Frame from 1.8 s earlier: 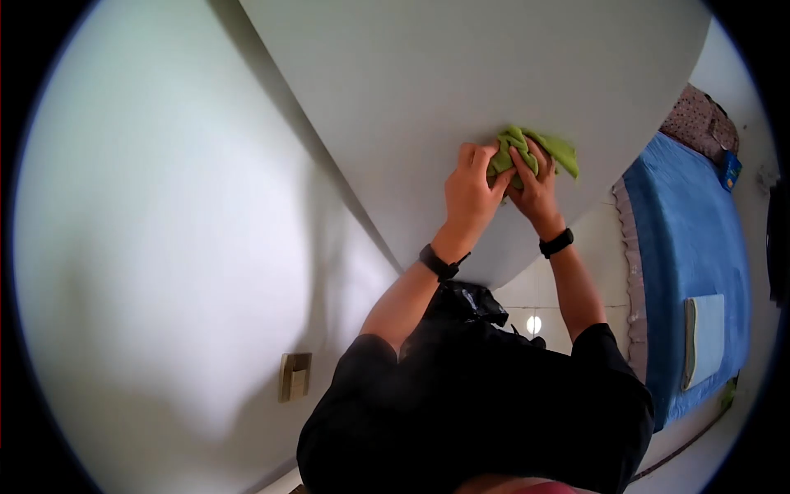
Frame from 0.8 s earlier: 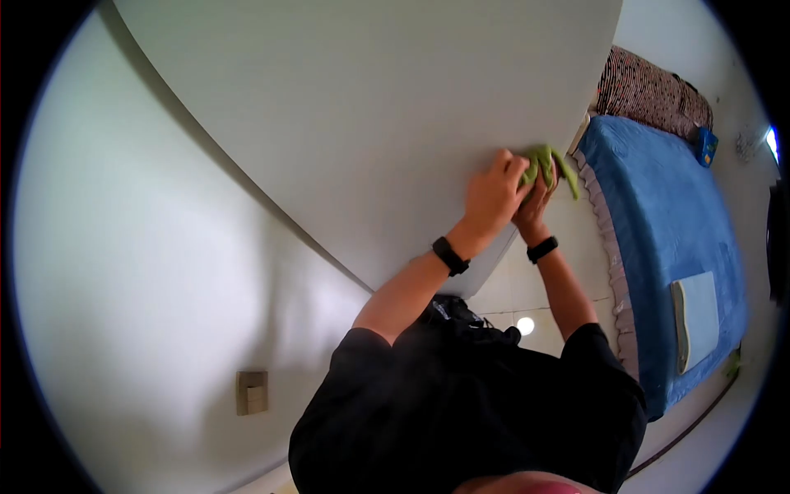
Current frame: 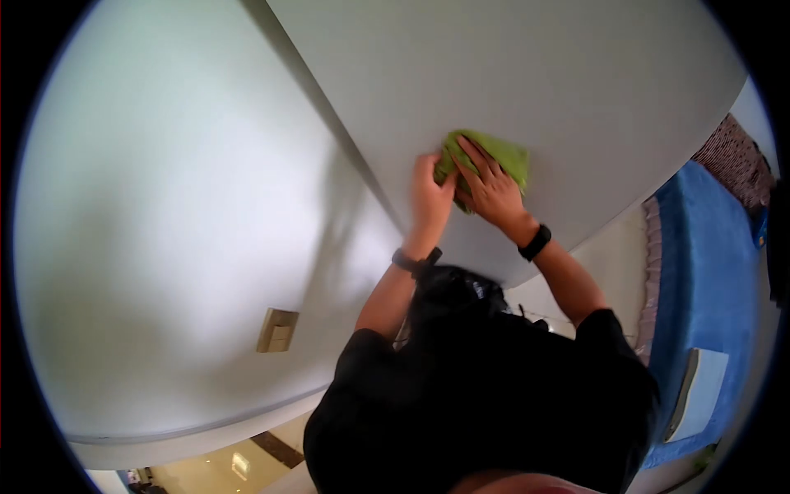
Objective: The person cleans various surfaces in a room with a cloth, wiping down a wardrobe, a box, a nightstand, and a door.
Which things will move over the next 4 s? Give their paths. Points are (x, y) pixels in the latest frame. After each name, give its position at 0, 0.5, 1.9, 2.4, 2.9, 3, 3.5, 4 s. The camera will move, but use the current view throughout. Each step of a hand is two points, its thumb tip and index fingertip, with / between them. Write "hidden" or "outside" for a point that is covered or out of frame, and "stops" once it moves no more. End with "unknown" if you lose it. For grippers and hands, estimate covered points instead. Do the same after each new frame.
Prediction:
green cleaning cloth: (481, 163) (445, 147) (357, 367) (250, 407) (235, 328) (243, 317) (240, 332) (311, 265)
left hand: (454, 169)/(441, 157) (420, 146)/(407, 135) (358, 382)/(338, 381) (274, 415)/(247, 420) (251, 344)/(221, 344) (259, 336)/(230, 333) (250, 344)/(221, 341) (315, 293)/(291, 279)
right hand: (461, 186)/(456, 156) (431, 175)/(427, 145) (367, 369)/(351, 344) (254, 403)/(232, 401) (235, 315)/(222, 310) (244, 305)/(233, 295) (246, 325)/(229, 317) (314, 256)/(316, 239)

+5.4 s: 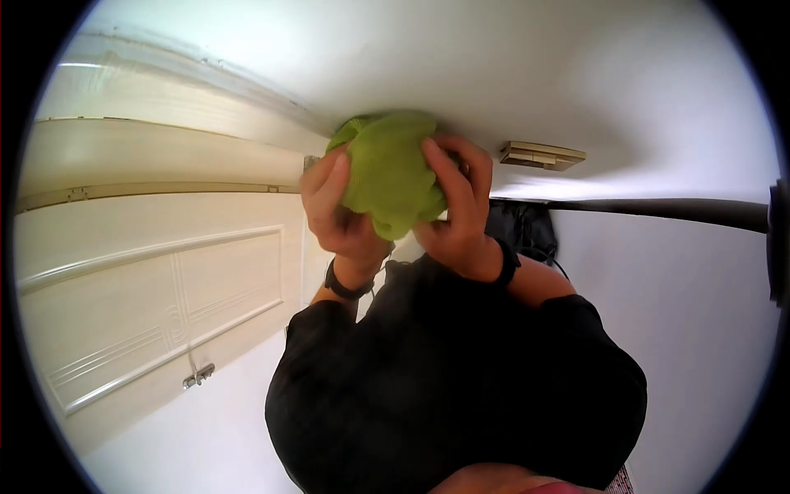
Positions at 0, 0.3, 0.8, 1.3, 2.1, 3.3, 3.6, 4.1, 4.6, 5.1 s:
green cleaning cloth: (388, 170) (401, 178) (332, 182) (385, 194) (216, 295) (163, 333) (149, 354) (159, 341) (162, 377) (151, 366)
left hand: (387, 176)/(349, 153) (390, 189)/(379, 170) (315, 186)/(294, 171) (374, 197)/(368, 179) (218, 308)/(205, 298) (170, 340)/(162, 344) (153, 357)/(147, 363) (166, 349)/(157, 348) (170, 382)/(161, 385) (159, 371)/(150, 373)
right hand: (413, 188)/(425, 141) (414, 194)/(413, 159) (356, 191)/(331, 176) (401, 206)/(385, 185) (230, 290)/(210, 280) (168, 329)/(161, 339) (157, 350)/(147, 355) (167, 340)/(156, 339) (167, 375)/(159, 380) (157, 363)/(148, 367)

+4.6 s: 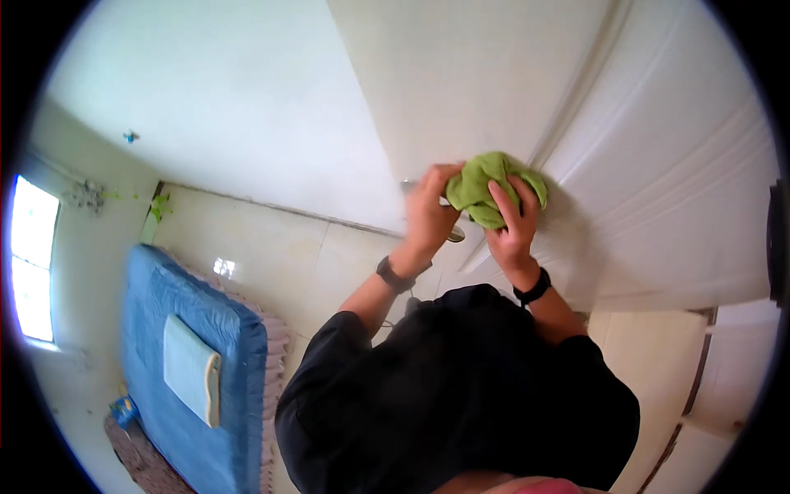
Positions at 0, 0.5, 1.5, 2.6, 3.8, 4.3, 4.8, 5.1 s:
green cleaning cloth: (492, 188) (556, 201) (580, 253) (683, 296) (617, 284) (618, 292) (577, 272) (617, 285)
left hand: (463, 197)/(465, 165) (520, 203)/(536, 176) (560, 255)/(579, 231) (673, 297)/(689, 282) (604, 283)/(611, 269) (607, 290)/(608, 279) (566, 274)/(566, 254) (605, 284)/(610, 267)
right hand: (491, 206)/(492, 183) (547, 211)/(565, 196) (568, 259)/(592, 246) (675, 299)/(694, 288) (619, 295)/(631, 280) (620, 301)/(627, 284) (580, 293)/(591, 264) (613, 301)/(628, 278)

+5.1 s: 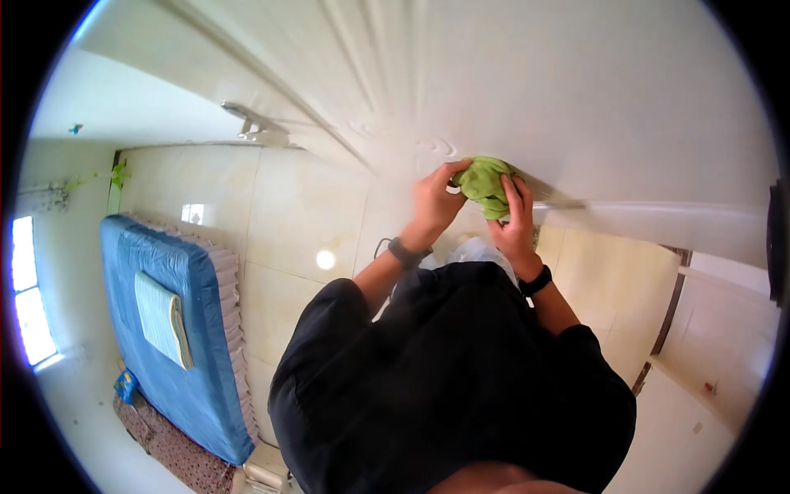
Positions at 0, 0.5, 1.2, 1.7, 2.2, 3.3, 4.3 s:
green cleaning cloth: (486, 185) (651, 229) (703, 262) (665, 255) (657, 254) (665, 236) (698, 257)
left hand: (468, 183)/(468, 159) (632, 223)/(652, 210) (693, 259)/(713, 258) (653, 254)/(674, 244) (647, 253)/(667, 243) (646, 236)/(665, 220) (688, 266)/(706, 256)
right hand: (490, 208)/(503, 176) (639, 232)/(671, 230) (688, 257)/(712, 254) (654, 255)/(678, 244) (647, 255)/(669, 245) (656, 243)/(684, 235) (687, 249)/(709, 248)

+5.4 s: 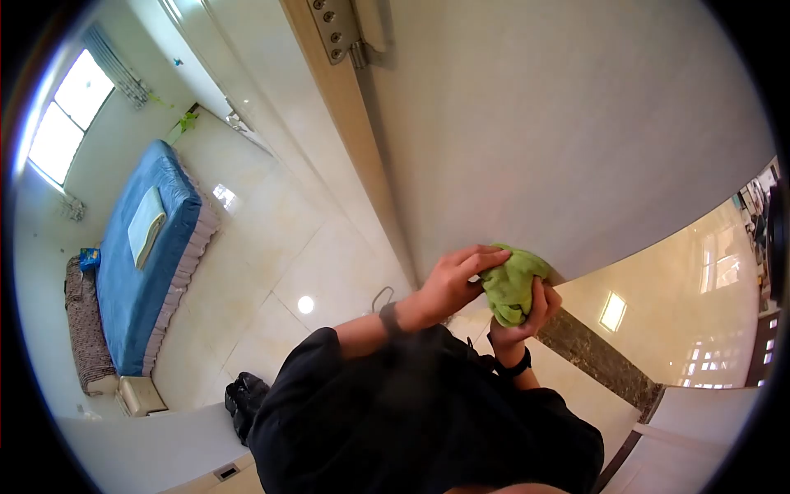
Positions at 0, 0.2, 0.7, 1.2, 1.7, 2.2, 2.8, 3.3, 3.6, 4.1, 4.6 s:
green cleaning cloth: (511, 282) (477, 259) (518, 284) (443, 294) (292, 433) outside outside outside (190, 493) outside (213, 487)
left hand: (490, 277)/(506, 250) (458, 260)/(465, 228) (498, 282)/(515, 259) (427, 303)/(426, 281) (307, 447)/(275, 438) outside outside outside outside (194, 492)/outside (221, 488)/outside
right hand: (505, 287)/(537, 275) (470, 270)/(500, 251) (493, 286)/(541, 293) (441, 305)/(449, 280) (306, 421)/(280, 420) outside outside outside outside/(179, 488) (190, 492)/(172, 490) (223, 485)/(206, 485)

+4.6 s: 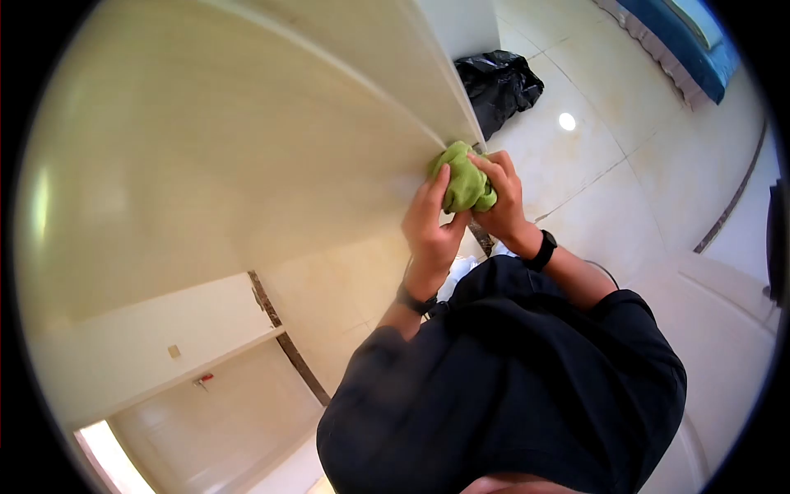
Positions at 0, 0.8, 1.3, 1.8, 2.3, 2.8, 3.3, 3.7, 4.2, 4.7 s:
green cleaning cloth: (464, 178) (410, 188) (339, 247) (385, 224) (434, 167) (385, 232) (300, 294) (249, 322) (212, 361) (209, 377)
left hand: (464, 197)/(443, 165) (400, 206)/(376, 189) (338, 257)/(307, 248) (381, 236)/(356, 221) (421, 195)/(390, 170) (373, 253)/(349, 237) (299, 306)/(284, 290) (250, 331)/(241, 321) (215, 363)/(211, 365) (208, 380)/(206, 381)
right hand: (465, 188)/(466, 157) (409, 190)/(413, 159) (356, 246)/(327, 230) (400, 225)/(377, 204) (433, 170)/(446, 132) (396, 226)/(398, 207) (314, 291)/(296, 282) (257, 319)/(246, 312) (216, 357)/(208, 359) (212, 376)/(207, 375)

